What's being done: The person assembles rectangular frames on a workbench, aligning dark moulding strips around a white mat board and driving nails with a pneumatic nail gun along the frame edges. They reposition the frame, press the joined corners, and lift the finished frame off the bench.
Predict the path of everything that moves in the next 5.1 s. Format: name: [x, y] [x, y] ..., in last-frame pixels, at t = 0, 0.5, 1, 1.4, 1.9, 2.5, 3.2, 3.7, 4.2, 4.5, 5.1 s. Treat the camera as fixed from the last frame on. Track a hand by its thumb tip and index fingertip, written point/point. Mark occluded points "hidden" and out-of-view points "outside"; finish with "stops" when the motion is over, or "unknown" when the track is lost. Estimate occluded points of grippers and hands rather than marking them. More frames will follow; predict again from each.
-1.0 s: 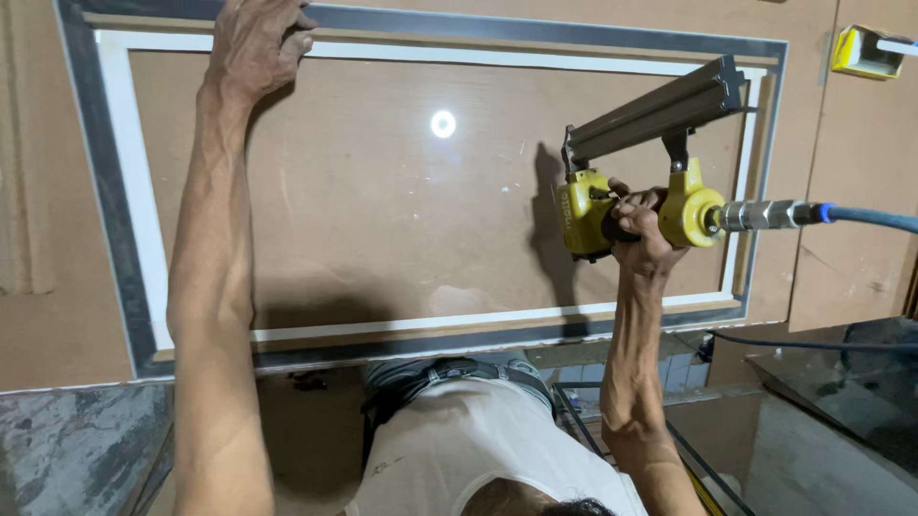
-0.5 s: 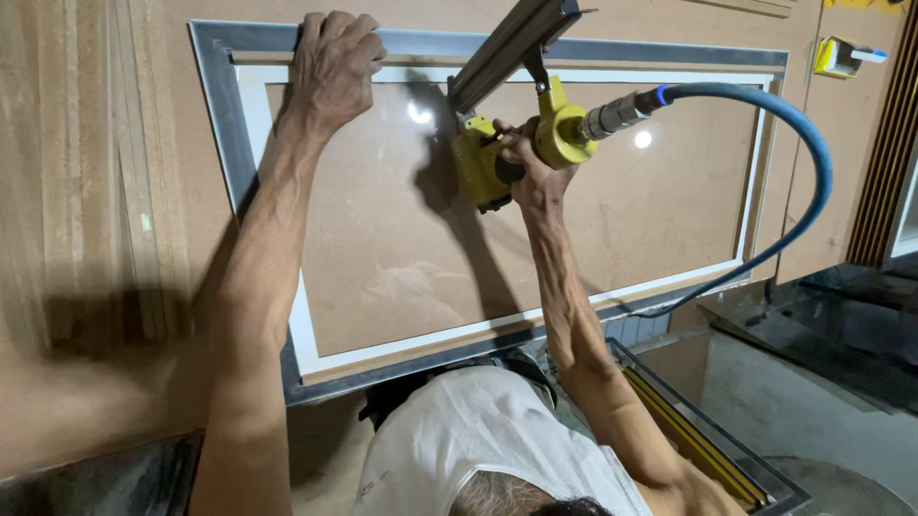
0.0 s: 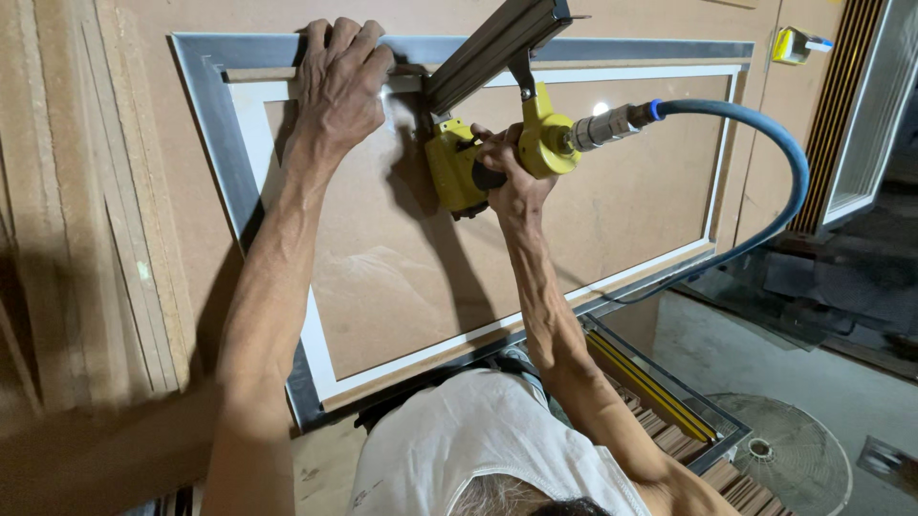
yellow pneumatic nail gun: [495, 122] [497, 128] [482, 97] [473, 95] [472, 99] [472, 86] [468, 69] [475, 81] [364, 68] [367, 67] [374, 121]
short wooden strip: hidden hidden hidden [74, 250] [264, 268] [283, 252] [281, 255] [281, 249] [293, 254] stops
left hand: [361, 67]/[372, 70] [363, 72]/[371, 71] [190, 167]/[175, 154] [68, 214]/[40, 196] [260, 266]/[250, 257] [281, 247]/[265, 235] [273, 236]/[253, 223] [284, 219]/[255, 215] [297, 226]/[281, 226] stops
right hand: [498, 141]/[506, 135] [496, 153]/[508, 145] [482, 110]/[493, 106] [473, 109]/[488, 90] [461, 110]/[472, 99] [471, 105]/[478, 83] [475, 87]/[479, 56] [487, 96]/[491, 85] [399, 85]/[388, 68] [395, 78]/[393, 73] [414, 137]/[398, 134]

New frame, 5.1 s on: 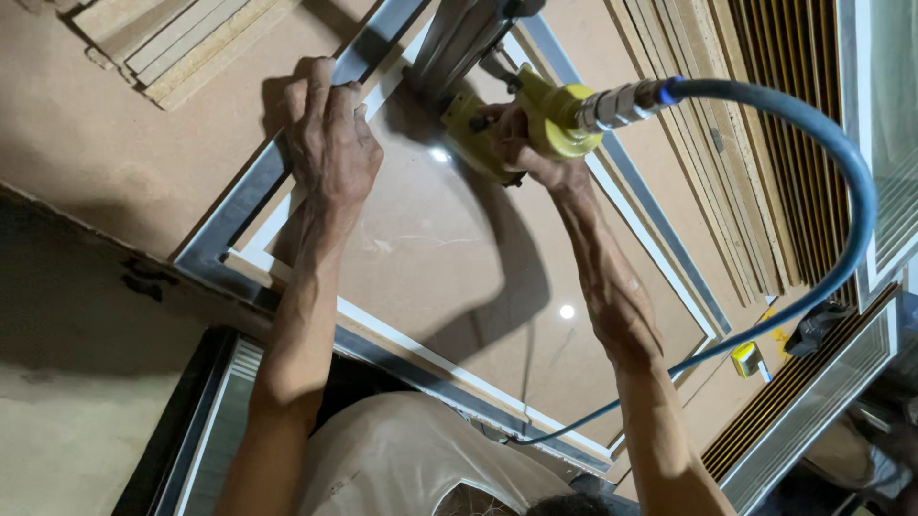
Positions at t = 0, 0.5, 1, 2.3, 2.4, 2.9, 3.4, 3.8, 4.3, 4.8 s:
yellow pneumatic nail gun: [499, 97] [464, 116] [450, 140] [429, 230] [479, 260] [658, 459] stops
dark rectangular frame with white border: [480, 244] [480, 244] [480, 244] [495, 226] [493, 238] [483, 234] [493, 238] [488, 221] [484, 245] [482, 301]
short wooden strip: [341, 118] [333, 120] [331, 122] [344, 124] [361, 92] [278, 93] [383, 147] [347, 141] [303, 245] [258, 361]
left hand: [358, 115]/[353, 94] [352, 114]/[353, 96] [339, 143]/[332, 116] [270, 211]/[266, 201] [262, 212]/[265, 195] [298, 163]/[296, 142] [580, 203]/[613, 175] [604, 224]/[626, 186] [594, 271]/[606, 214] [621, 318]/[618, 260]
right hand: [508, 141]/[499, 128] [477, 168]/[481, 161] [465, 195]/[467, 185] [445, 283]/[444, 266] [483, 311]/[491, 300] [672, 493]/[665, 493] [623, 478]/[621, 473] [477, 428]/[475, 417] [469, 433]/[466, 423] [459, 460]/[455, 456]

